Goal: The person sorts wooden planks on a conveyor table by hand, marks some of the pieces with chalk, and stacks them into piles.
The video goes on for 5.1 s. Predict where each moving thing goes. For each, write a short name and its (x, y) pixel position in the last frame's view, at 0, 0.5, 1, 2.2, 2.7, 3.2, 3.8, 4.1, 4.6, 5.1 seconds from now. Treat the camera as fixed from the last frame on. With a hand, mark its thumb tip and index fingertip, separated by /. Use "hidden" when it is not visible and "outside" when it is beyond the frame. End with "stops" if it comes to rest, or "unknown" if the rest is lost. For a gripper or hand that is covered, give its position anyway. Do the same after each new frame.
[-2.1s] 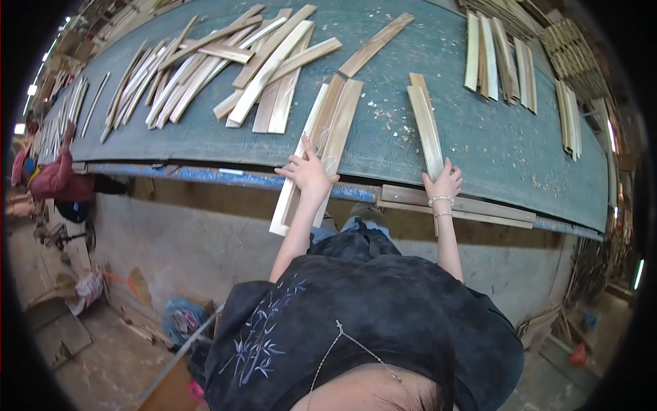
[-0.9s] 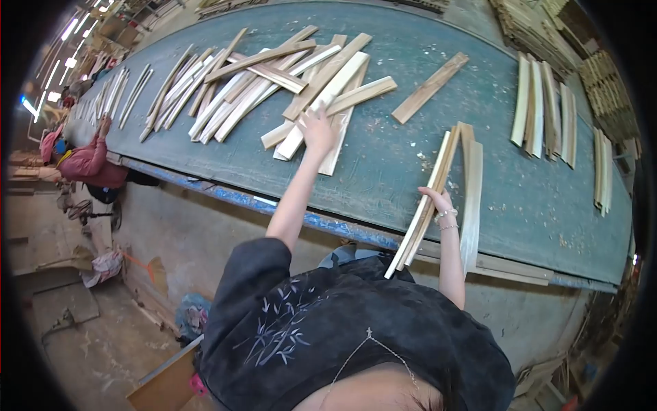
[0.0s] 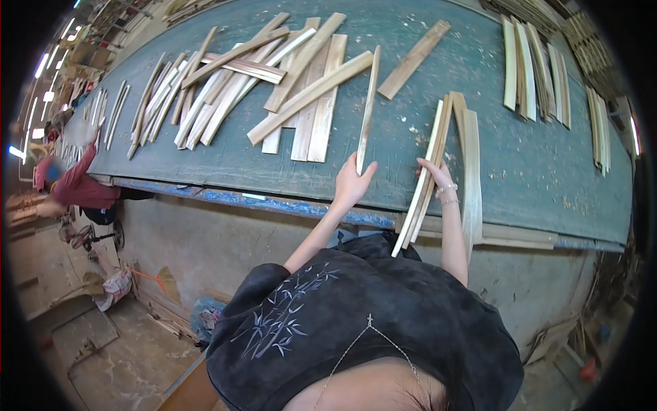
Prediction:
pale wooden plank: (369, 109) (382, 131) (350, 135) (146, 300) (147, 285) (142, 289) (147, 287) (146, 292) (145, 293) (150, 288)
white chalk stick: (254, 195) (254, 195) (254, 195) (254, 195) (254, 195) (254, 195) (238, 188) (230, 187) (254, 209) (243, 225)
left hand: (373, 161)/(360, 158) (371, 162)/(384, 170) (344, 156)/(367, 168) (161, 305)/(190, 286) (179, 289)/(197, 281) (162, 304)/(189, 281) (162, 291)/(188, 278) (166, 291)/(185, 281) (171, 296)/(182, 279) (187, 295)/(185, 276)
right hand: (420, 160)/(426, 161) (460, 183)/(481, 172) (467, 185)/(484, 174) (147, 218)/(163, 206) (238, 211)/(242, 207) (232, 205)/(230, 192) (227, 202)/(229, 198) (225, 204)/(228, 201) (237, 229)/(234, 220) (229, 245)/(224, 237)

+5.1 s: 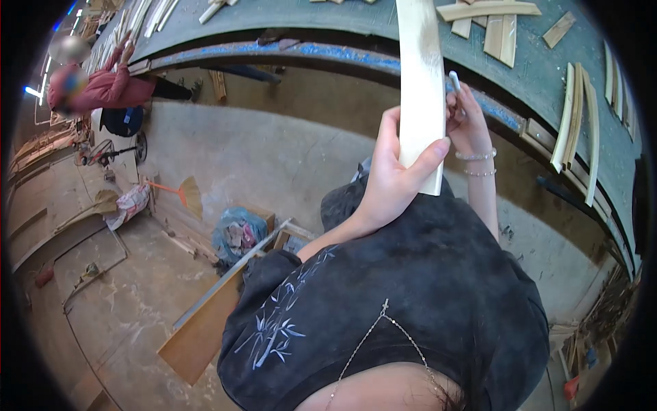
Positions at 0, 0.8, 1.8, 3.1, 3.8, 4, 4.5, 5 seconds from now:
pale wooden plank: (422, 82) (422, 67) (421, 67) hidden hidden hidden hidden hidden
white chalk stick: (455, 82) (421, 32) (467, 72) stops
tan wooden plank: (490, 9) (490, 9) (490, 9) (490, 9) (501, 11) (505, 9) (557, 43) hidden
left hand: (441, 141)/(421, 108) (407, 108)/(443, 119) (402, 106)/(438, 122) (539, 57)/(532, 50) (476, 23)/(465, 3) (493, 34)/(477, 26) (577, 95)/(563, 89) (487, 10)/outside
right hand: (462, 94)/(452, 82) (416, 35)/(418, 33) (464, 93)/(495, 96) (610, 92)/(612, 92) unknown

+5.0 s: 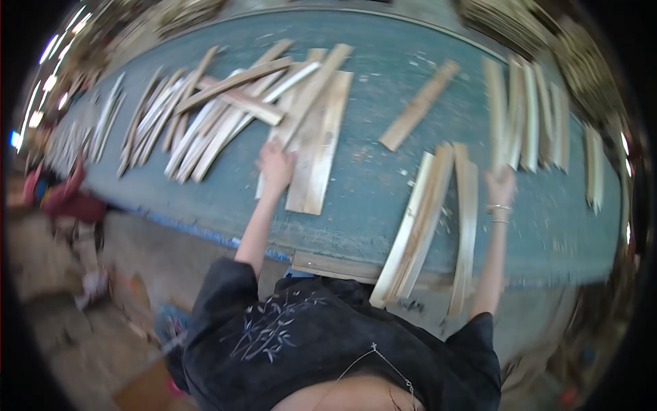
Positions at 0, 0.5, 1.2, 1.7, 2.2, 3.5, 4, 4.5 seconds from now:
bundle of wooden planks: (419, 226) (419, 226) (415, 223) (402, 226) (391, 224) (352, 195) (341, 200) (499, 129)
tan wooden plank: (496, 115) (514, 108) (526, 124) stops
tan wooden plank: (311, 96) (323, 117) (383, 180) (387, 184) (377, 212) hidden hidden hidden
left hand: (290, 155)/(275, 140) (314, 160)/(340, 166) (390, 252)/(379, 240) (384, 258)/(378, 245) (370, 284)/(360, 270) (359, 236)/(336, 203) (347, 199)/(321, 166) (508, 124)/(498, 115)
right hand: (485, 174)/(501, 163) (521, 147)/(527, 137) (419, 217)/(449, 209) (392, 217)/(409, 209) (381, 220)/(382, 215) (369, 187)/(356, 184) (405, 224)/(396, 213) (572, 163)/(569, 163)

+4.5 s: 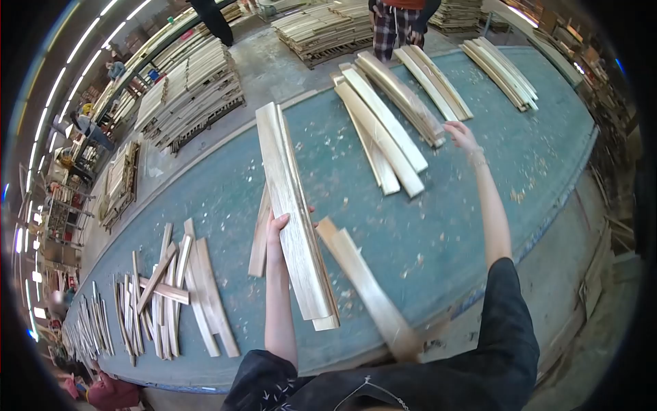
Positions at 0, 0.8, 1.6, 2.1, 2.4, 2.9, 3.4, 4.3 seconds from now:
bundle of wooden planks: (296, 216) (318, 147) stops
pair of wooden planks: (368, 288) (368, 288) (368, 288) (368, 288) (368, 288) (368, 288) (368, 288) (267, 340)
tan wooden plank: (382, 139) (382, 139) (375, 134) (358, 131) (358, 129) (351, 127) (351, 134) (351, 134)
stack of brown wooden planks: (403, 98) (395, 94) (336, 138) stops
light brown wooden plank: (216, 298) (216, 298) (216, 298) (216, 298) (216, 298) (216, 298) (211, 297) (231, 328)
left hand: (285, 215)/(294, 198) (313, 137)/(316, 133) (299, 162)/(286, 160) (280, 251)/(271, 241) (278, 269)/(269, 258) (281, 281)/(270, 271) (226, 325)/(208, 323) (234, 368)/(248, 366)
right hand: (445, 123)/(447, 122) (394, 88)/(391, 95) (399, 180)/(417, 163) (379, 187)/(391, 174) (386, 183)/(397, 167) (373, 169)/(364, 149) (357, 212)/(361, 194) (254, 343)/(257, 329)

